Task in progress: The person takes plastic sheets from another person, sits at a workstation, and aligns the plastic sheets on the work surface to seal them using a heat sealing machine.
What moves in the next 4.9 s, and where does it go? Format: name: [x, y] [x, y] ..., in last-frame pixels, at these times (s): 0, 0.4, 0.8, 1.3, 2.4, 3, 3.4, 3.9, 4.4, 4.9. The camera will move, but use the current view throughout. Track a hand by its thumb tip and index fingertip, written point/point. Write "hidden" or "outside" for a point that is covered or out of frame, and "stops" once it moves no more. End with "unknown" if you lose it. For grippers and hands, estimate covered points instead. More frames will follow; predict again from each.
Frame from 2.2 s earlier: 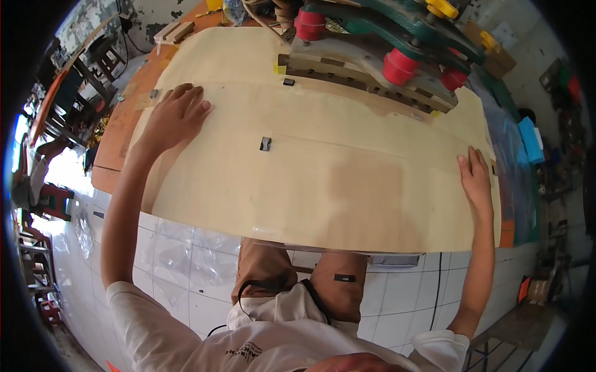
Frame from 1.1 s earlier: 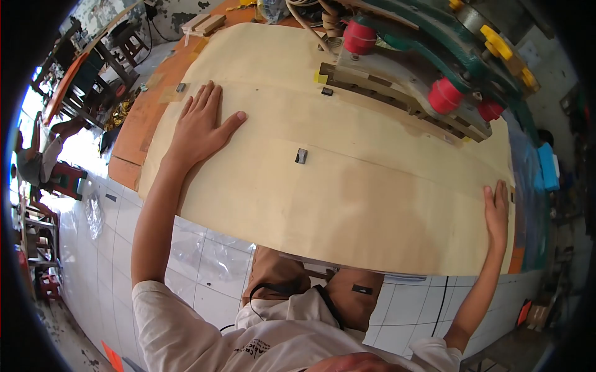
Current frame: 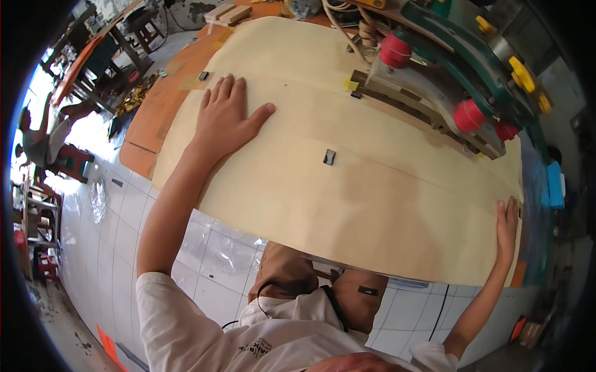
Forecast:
large clear plastic sheet: [369, 186] [369, 188] [371, 187] [394, 197] [387, 196] [369, 186] [368, 188] [397, 197] [398, 196] [392, 196]
left hand: [270, 108]/[238, 79] [268, 107]/[234, 78] [266, 104]/[231, 79] [263, 104]/[233, 79] [265, 106]/[231, 79] [266, 106]/[225, 78] [267, 105]/[227, 79] stops

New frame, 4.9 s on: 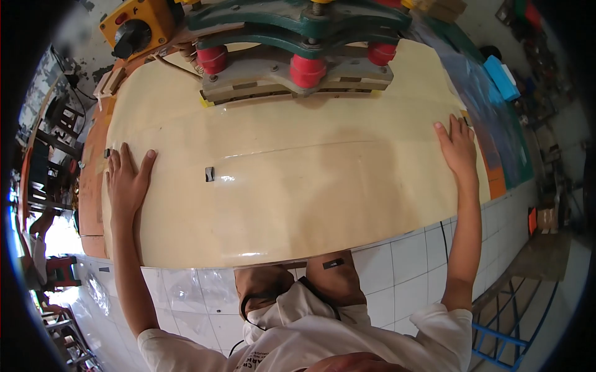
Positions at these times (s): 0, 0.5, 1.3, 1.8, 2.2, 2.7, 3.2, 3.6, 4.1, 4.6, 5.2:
large clear plastic sheet: [291, 177] [288, 178] [285, 174] [285, 174] [288, 177] [301, 171] [302, 168] [305, 157] [271, 179] stops
smaller clear plastic sheet: hidden hidden hidden hidden hidden [482, 118] [483, 113] [483, 106] [521, 120] [473, 261] [400, 245]
left hand: [152, 154]/[122, 145] [152, 154]/[121, 146] [151, 153]/[120, 147] [151, 152]/[119, 146] [150, 153]/[121, 146] [142, 155]/[124, 141] [143, 154]/[126, 142] [143, 152]/[126, 140] [190, 203]/[182, 186] [418, 259]/[434, 256] [268, 126]/[267, 106]
right hand: [436, 125]/[454, 116] [436, 125]/[454, 115] [435, 125]/[452, 115] [436, 125]/[453, 115] [437, 126]/[453, 115] [463, 116]/[473, 103] [502, 113]/[503, 110] [500, 103]/[497, 104] [553, 125]/[553, 117] [459, 270]/[486, 251] [530, 107]/[519, 96]

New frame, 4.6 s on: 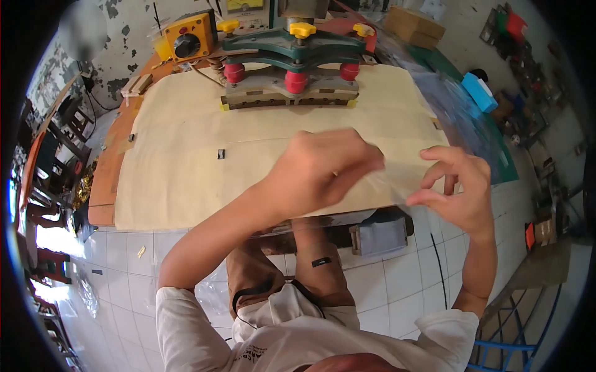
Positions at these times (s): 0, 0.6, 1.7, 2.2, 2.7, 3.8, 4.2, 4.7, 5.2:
smaller clear plastic sheet: [405, 158] [345, 152] [284, 162] [272, 160] stops
left hand: [366, 172]/[376, 164] [270, 68]/[269, 70] [223, 125]/[219, 125] [221, 133]/[225, 124] stops
right hand: [413, 194]/[427, 167] [451, 74]/[445, 72] [318, 155]/[319, 126] [314, 148]/[314, 122] unknown

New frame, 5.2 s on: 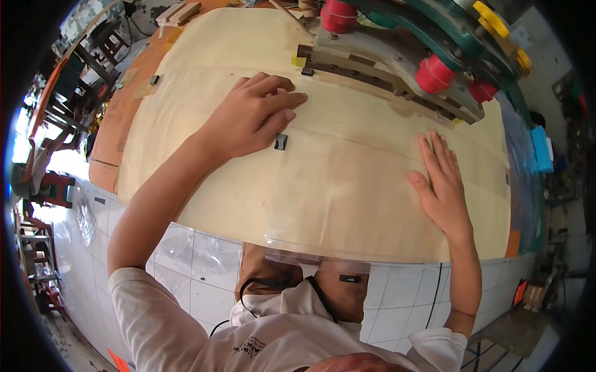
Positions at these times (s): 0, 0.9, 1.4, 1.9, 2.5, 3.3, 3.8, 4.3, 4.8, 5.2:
smaller clear plastic sheet: [359, 181] [358, 182] [358, 182] [357, 181] [355, 179] [380, 179] [379, 181] [363, 183] [350, 189] [349, 189]

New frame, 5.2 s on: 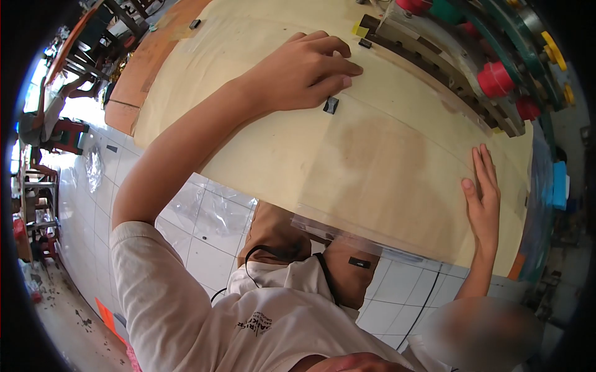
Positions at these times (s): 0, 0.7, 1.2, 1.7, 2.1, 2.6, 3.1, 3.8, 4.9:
smaller clear plastic sheet: [391, 168] [394, 166] [395, 166] [397, 165] [396, 166] [401, 161] [410, 162] stops
left hand: [344, 79]/[357, 70] [346, 79]/[359, 69] [347, 80]/[361, 69] [343, 109]/[360, 64] [325, 140]/[357, 64] [325, 145]/[360, 68] [330, 149]/[364, 70] [342, 148]/[357, 66] [166, 67]/[199, 48]

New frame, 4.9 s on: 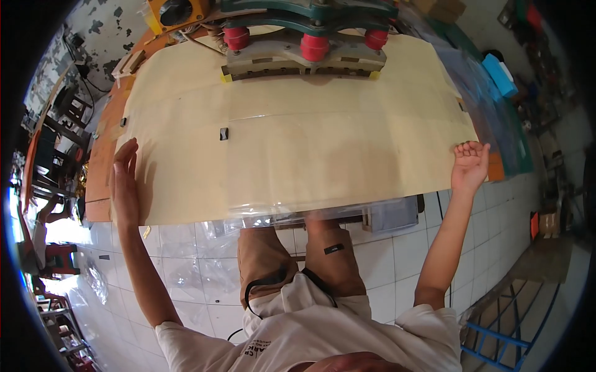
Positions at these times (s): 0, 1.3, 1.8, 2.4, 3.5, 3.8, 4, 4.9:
smaller clear plastic sheet: [315, 146] [315, 146] [315, 146] [315, 146] [319, 140] [317, 140] [314, 149] [340, 156]
left hand: [116, 162]/[131, 142] [105, 171]/[121, 172] [106, 170]/[121, 172] [106, 170]/[121, 173] [118, 164]/[131, 169] [123, 163]/[136, 170] [128, 162]/[141, 170] [297, 72]/[299, 63]
right hand: [489, 146]/[473, 145] [488, 146]/[471, 146] [487, 146]/[471, 146] [487, 145]/[470, 144] [412, 106]/[430, 97] [412, 95]/[412, 85] [423, 108]/[418, 87] [507, 149]/[493, 122]

